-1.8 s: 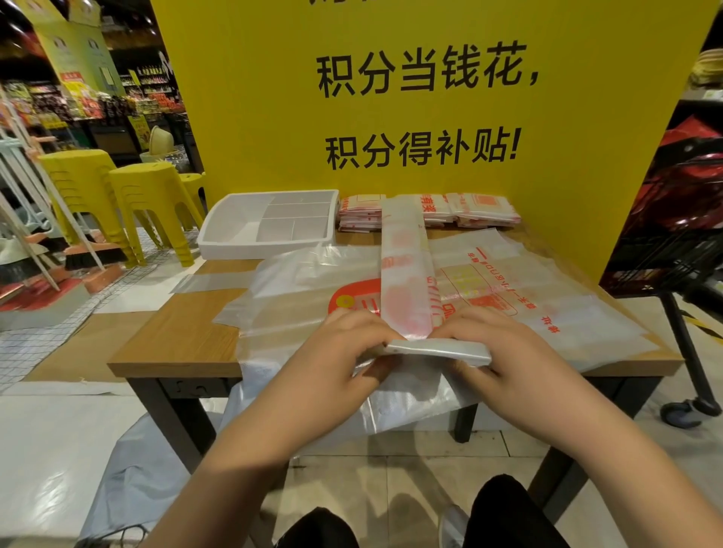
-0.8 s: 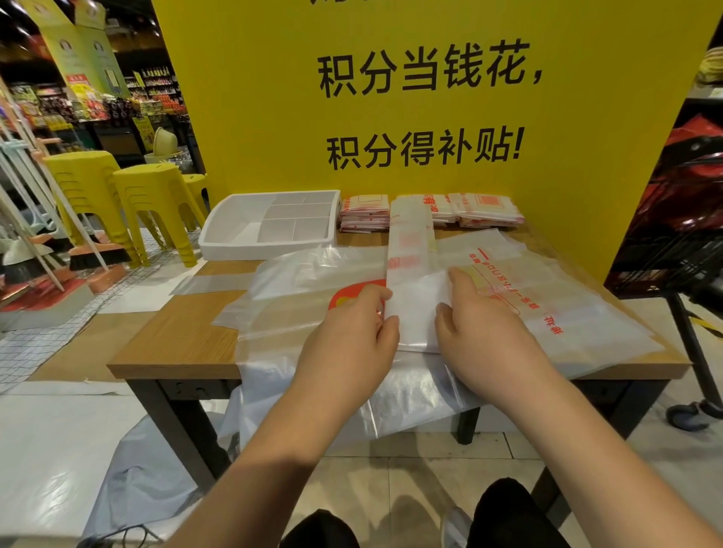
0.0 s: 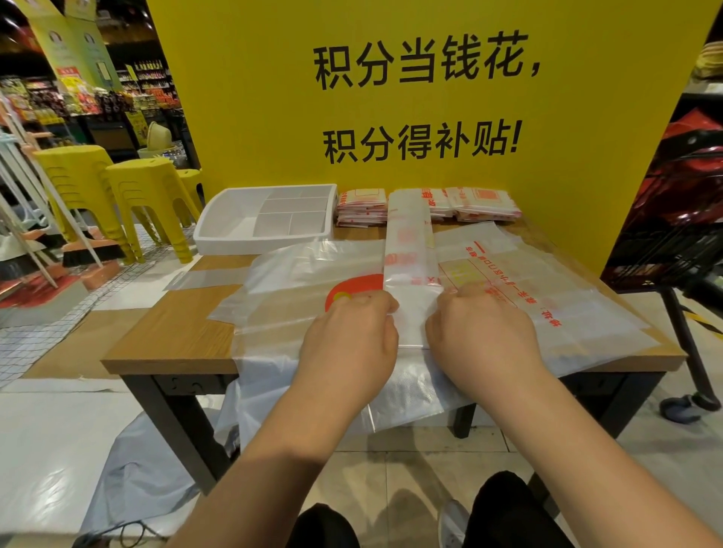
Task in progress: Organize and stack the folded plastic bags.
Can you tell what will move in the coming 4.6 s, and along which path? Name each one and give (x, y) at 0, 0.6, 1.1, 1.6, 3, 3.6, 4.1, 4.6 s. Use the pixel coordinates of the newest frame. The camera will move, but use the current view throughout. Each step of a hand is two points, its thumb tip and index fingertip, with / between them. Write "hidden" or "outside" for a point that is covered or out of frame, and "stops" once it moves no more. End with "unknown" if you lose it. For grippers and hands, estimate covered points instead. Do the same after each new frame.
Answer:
translucent plastic bag with red print: (411, 277) (409, 273) (411, 273) (413, 267) (401, 301) (403, 289) stops
left hand: (387, 310)/(397, 294) (406, 320)/(405, 291) (406, 335)/(403, 291) (413, 345)/(405, 293) (375, 356)/(388, 344) (383, 315)/(377, 297) (386, 312)/(391, 291) (394, 322)/(394, 302)
right hand: (445, 303)/(448, 312) (418, 319)/(410, 281) (447, 345)/(427, 288) (446, 347)/(429, 284) (447, 356)/(423, 348) (427, 319)/(423, 279) (429, 318)/(417, 297) (413, 316)/(406, 289)

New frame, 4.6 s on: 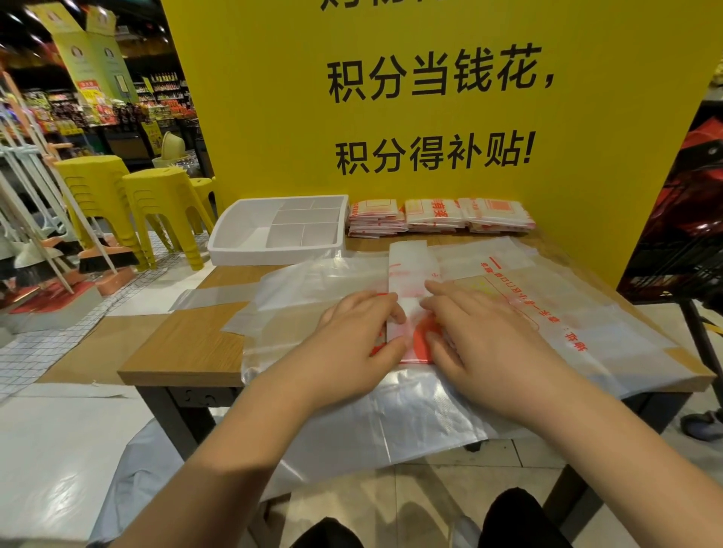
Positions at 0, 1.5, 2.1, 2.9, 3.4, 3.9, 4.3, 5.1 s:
translucent plastic bag with red print: (413, 305) (432, 298) (436, 281) (424, 276) (425, 287) (418, 290) (415, 290) (423, 290)
left hand: (408, 337)/(407, 316) (419, 335)/(417, 304) (401, 304)/(403, 310) (401, 280)/(397, 278) (402, 284)/(397, 274) (413, 292)/(403, 274) (416, 300)/(403, 288) (413, 306)/(407, 272)
right hand: (428, 331)/(420, 303) (457, 326)/(438, 302) (452, 304)/(437, 296) (443, 277)/(457, 294) (445, 278)/(448, 286) (434, 292)/(421, 259) (421, 289)/(416, 267) (440, 306)/(422, 270)

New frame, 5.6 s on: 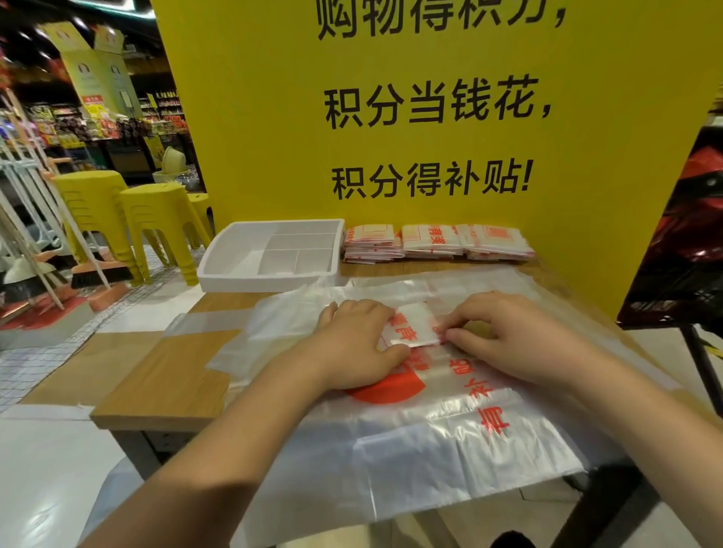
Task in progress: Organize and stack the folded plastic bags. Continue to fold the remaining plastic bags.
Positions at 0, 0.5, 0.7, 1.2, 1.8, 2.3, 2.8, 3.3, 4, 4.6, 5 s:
translucent plastic bag with red print: (412, 325) (408, 338) (405, 337) (402, 328) (395, 237) (375, 231) (376, 231) (373, 236) stops
translucent plastic bag with red print: (432, 373) (432, 373) (432, 373) (432, 373) (432, 373) (432, 373) (432, 373) (432, 373) (435, 361) (405, 344) (401, 349)
left hand: (408, 343)/(396, 306) (401, 335)/(411, 311) (384, 340)/(400, 315) (387, 330)/(390, 292) (369, 221)/(371, 220) (360, 231)/(363, 226) (363, 243)/(360, 221) (376, 295)/(360, 263) (348, 522)/(374, 406) (236, 388)/(248, 385) (277, 391)/(296, 348)
right hand: (445, 330)/(441, 332) (411, 341)/(403, 308) (429, 340)/(415, 308) (422, 342)/(415, 286) (414, 231)/(424, 223) (385, 223)/(393, 224) (391, 227)/(392, 217) (405, 282)/(403, 251) (459, 479)/(427, 398) (469, 399)/(475, 383) (462, 384)/(475, 364)

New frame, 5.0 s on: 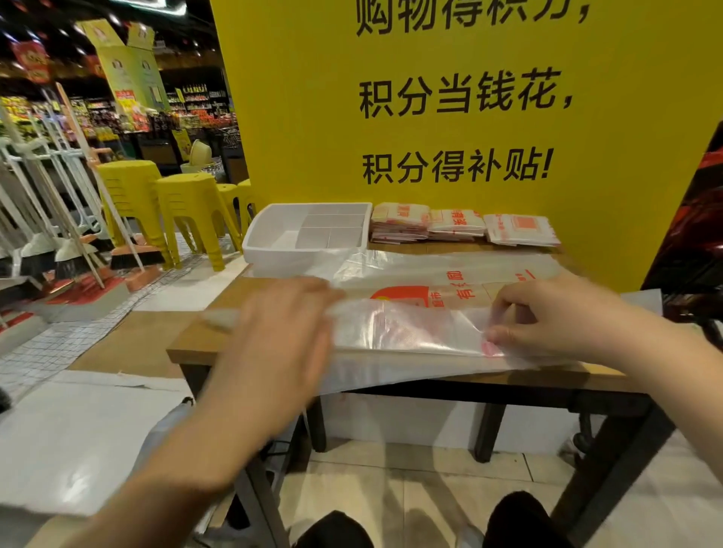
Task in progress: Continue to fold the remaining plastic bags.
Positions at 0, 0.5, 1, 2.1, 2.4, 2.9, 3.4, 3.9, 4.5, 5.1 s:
translucent plastic bag with red print: (424, 316) (442, 312) (444, 314) (432, 316) (428, 310) (418, 305) (424, 305) (419, 301) (441, 304) (430, 310)
left hand: (327, 326)/(341, 296) (417, 386)/(418, 354) (361, 352)/(367, 309) (333, 344)/(349, 330) (340, 310)/(347, 304) (324, 289)/(323, 281) (362, 301)/(375, 287) (380, 312)/(378, 290) (391, 317)/(394, 292) (387, 326)/(386, 302)
right hand: (479, 334)/(491, 321) (449, 352)/(433, 320) (575, 340)/(547, 307) (513, 351)/(493, 344) (497, 318)/(493, 308) (473, 279)/(481, 282) (477, 294)/(460, 276) (420, 312)/(406, 294) (543, 309)/(537, 288) (470, 337)/(459, 302)

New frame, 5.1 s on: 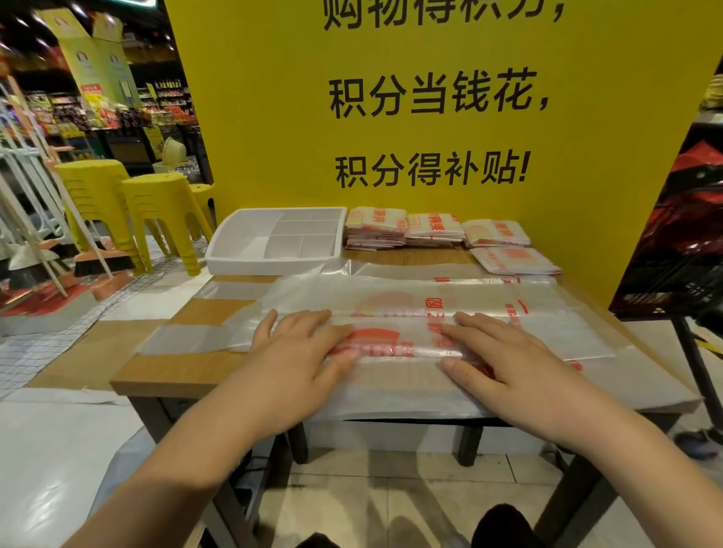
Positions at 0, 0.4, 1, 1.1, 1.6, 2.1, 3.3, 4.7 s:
left hand: (357, 349)/(358, 319) (345, 354)/(347, 315) (322, 330)/(352, 295) (321, 334)/(350, 302) (328, 331)/(340, 323) (245, 310)/(273, 289) (328, 337)/(327, 302) (395, 314)/(396, 293)
right hand: (446, 359)/(435, 318) (445, 364)/(432, 323) (451, 334)/(429, 310) (458, 335)/(433, 314) (454, 344)/(438, 318) (454, 327)/(448, 294) (513, 325)/(511, 295) (424, 203)/(417, 173)

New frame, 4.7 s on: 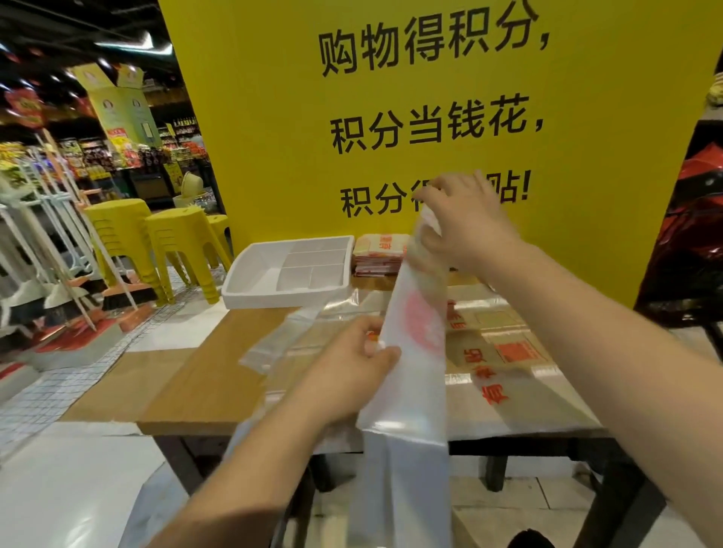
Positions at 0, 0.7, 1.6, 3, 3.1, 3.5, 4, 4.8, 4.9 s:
translucent plastic bag with red print: (415, 345) (458, 385) (458, 393) (459, 392) (459, 391) (455, 390) (460, 415) (450, 429) (448, 423)
left hand: (401, 345)/(402, 324) (438, 372)/(441, 353) (461, 495)/(440, 487) (467, 484)/(461, 453) (465, 482)/(458, 448) (465, 480)/(451, 435) (422, 492)/(452, 434) (436, 507)/(458, 475) (448, 503)/(453, 471)
right hand: (426, 232)/(417, 203) (487, 528)/(469, 463) (488, 472)/(479, 522) (490, 500)/(491, 455) (484, 502)/(487, 451) (492, 491)/(495, 437) outside/(502, 483) (469, 523)/(463, 481) (475, 499)/(466, 481)

